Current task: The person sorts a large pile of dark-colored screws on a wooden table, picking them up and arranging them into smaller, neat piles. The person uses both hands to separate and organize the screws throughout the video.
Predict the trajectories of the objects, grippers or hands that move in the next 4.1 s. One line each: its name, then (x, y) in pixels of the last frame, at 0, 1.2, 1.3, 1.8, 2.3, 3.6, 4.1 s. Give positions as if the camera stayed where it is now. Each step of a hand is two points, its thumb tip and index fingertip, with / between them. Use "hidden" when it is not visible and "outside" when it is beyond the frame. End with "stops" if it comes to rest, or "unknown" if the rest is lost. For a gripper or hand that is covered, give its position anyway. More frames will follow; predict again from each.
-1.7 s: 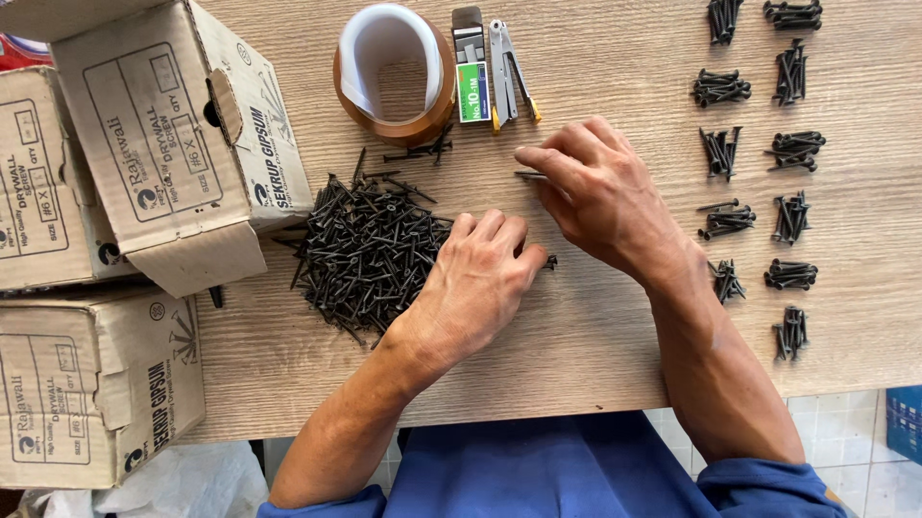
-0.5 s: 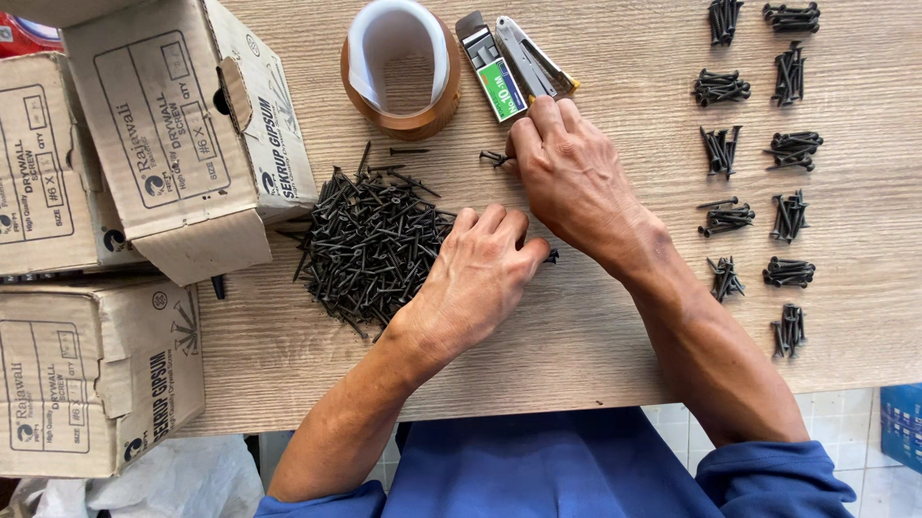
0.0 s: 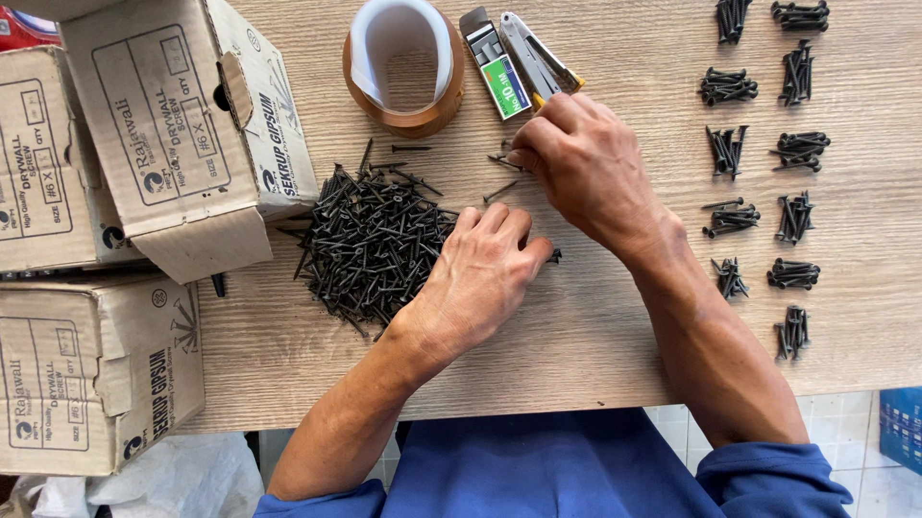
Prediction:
left hand: (522, 257)/(527, 261) (531, 259)/(537, 259) (530, 253)/(535, 259) (522, 257)/(533, 255) (531, 258)/(533, 261) (520, 259)/(514, 239) (524, 260)/(518, 232)
right hand: (511, 148)/(528, 149) (519, 197)/(525, 200) (530, 197)/(529, 201) (571, 151)/(552, 145) (551, 166)/(558, 173) (568, 211)/(553, 177) (564, 211)/(554, 183)

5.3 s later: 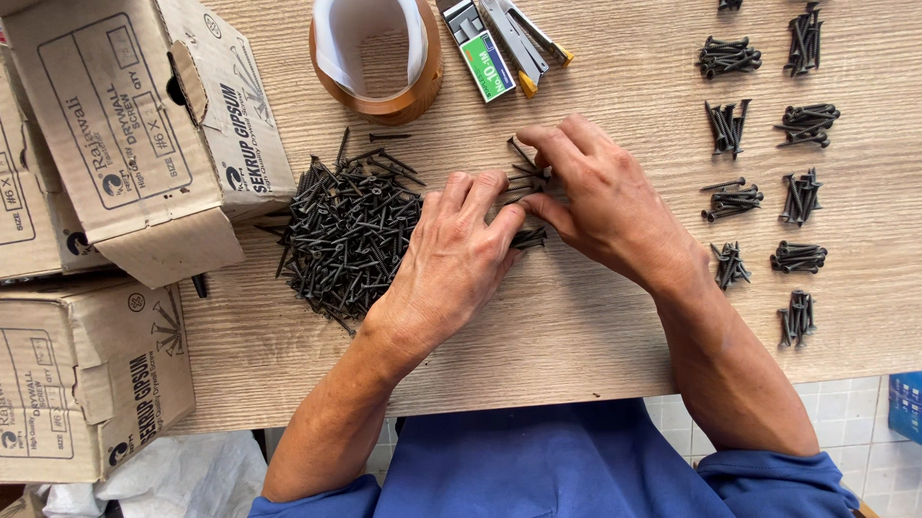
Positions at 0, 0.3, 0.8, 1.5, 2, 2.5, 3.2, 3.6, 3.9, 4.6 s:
small bunch of black screws: (529, 236) (526, 217) (520, 223) (516, 233) (629, 333) (731, 322) stops
left hand: (512, 253)/(515, 215) (511, 249)/(501, 216) (484, 225)/(493, 220) (492, 242)/(489, 239) (595, 340)/(597, 330) (705, 332)/(696, 316) (734, 340)/(711, 311) (565, 249)/(549, 223) (423, 172)/(419, 149) (417, 185)/(423, 174)
right hand: (531, 200)/(518, 139) (520, 208)/(515, 190) (537, 233)/(524, 214) (513, 236)/(523, 228) (635, 339)/(622, 329) (742, 331)/(733, 301) (751, 332)/(755, 303) (573, 301)/(581, 268) (450, 222)/(425, 205) (463, 251)/(454, 210)

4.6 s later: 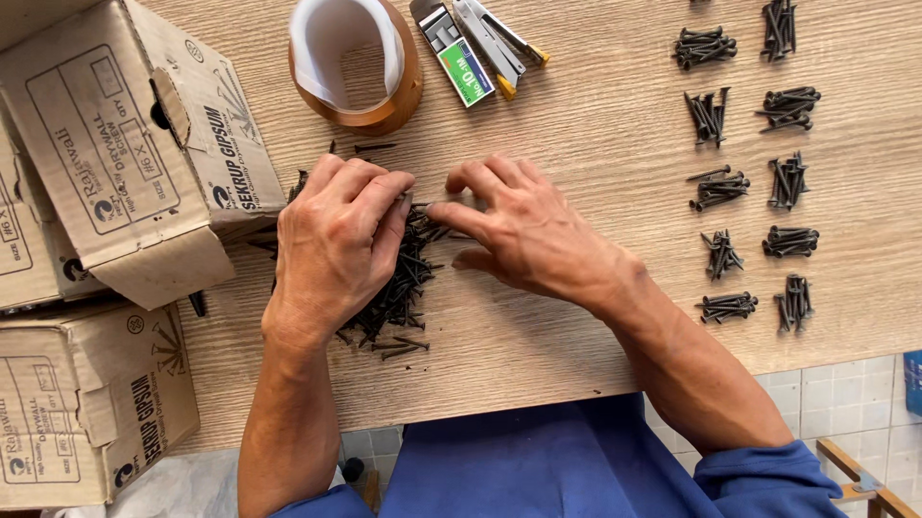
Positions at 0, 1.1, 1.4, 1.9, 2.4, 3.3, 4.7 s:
small bunch of black screws: hidden (495, 215) (501, 212) (500, 219) (487, 223) (494, 191) (536, 166)
left hand: (404, 194)/(409, 183) (470, 229)/(463, 224) (467, 209)/(461, 222) (466, 214)/(474, 219) (447, 217)/(465, 197) (382, 189)/(401, 162) (433, 245)/(422, 205)
right hand: (456, 257)/(444, 216) (537, 230)/(546, 213) (526, 226)/(510, 183) (518, 224)/(513, 212) (500, 223)/(519, 229) (497, 198)/(494, 178) (469, 222)/(460, 191)

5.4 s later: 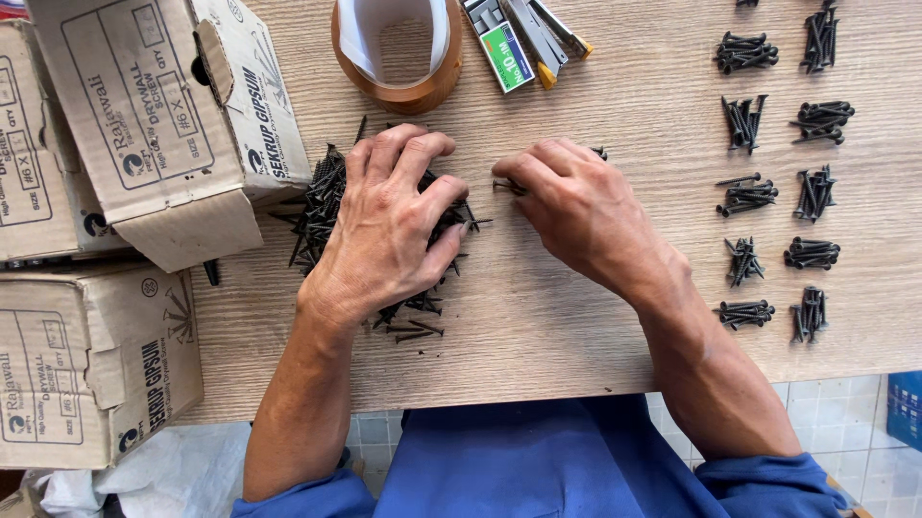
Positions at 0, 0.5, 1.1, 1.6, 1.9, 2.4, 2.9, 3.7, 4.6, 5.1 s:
small bunch of black screws: (596, 152) (596, 152) (596, 152) (596, 152) (596, 152) (596, 152) (596, 152) (596, 152) (596, 152) (577, 175)
left hand: (463, 230)/(456, 192) (484, 235)/(478, 164) (470, 229)/(458, 182) (456, 232)/(456, 189) (450, 233)/(449, 192) (448, 230)/(446, 196) (472, 238)/(462, 187) (498, 242)/(502, 174) (509, 237)/(501, 212) (514, 248)/(501, 215)
right hand: (520, 194)/(503, 171) (539, 209)/(524, 165) (512, 196)/(509, 172) (485, 218)/(487, 197) (473, 211)/(491, 211) (479, 199)/(501, 208) (554, 178)/(564, 174) (520, 201)/(538, 203) (531, 220)/(532, 218) (581, 209)/(585, 197)

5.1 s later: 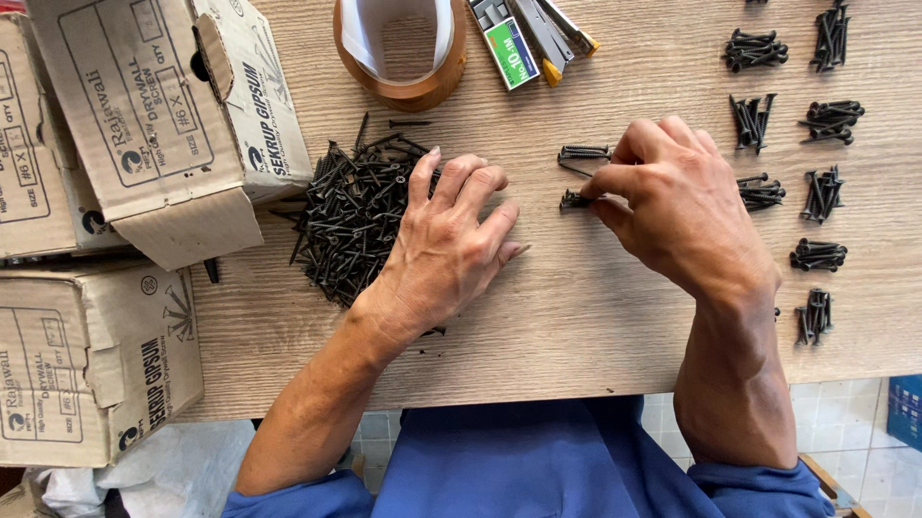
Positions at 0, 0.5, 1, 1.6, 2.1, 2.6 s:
small bunch of black screws: (582, 176) (580, 172) (581, 180) (612, 184) outside outside
left hand: (516, 248)/(504, 215) (516, 246)/(503, 214) (548, 203)/(545, 182) (580, 185)/(580, 190) outside outside
right hand: (585, 209)/(589, 197) (585, 191)/(581, 153) (581, 195)/(578, 166) (611, 187)/(605, 186) (680, 15)/outside outside

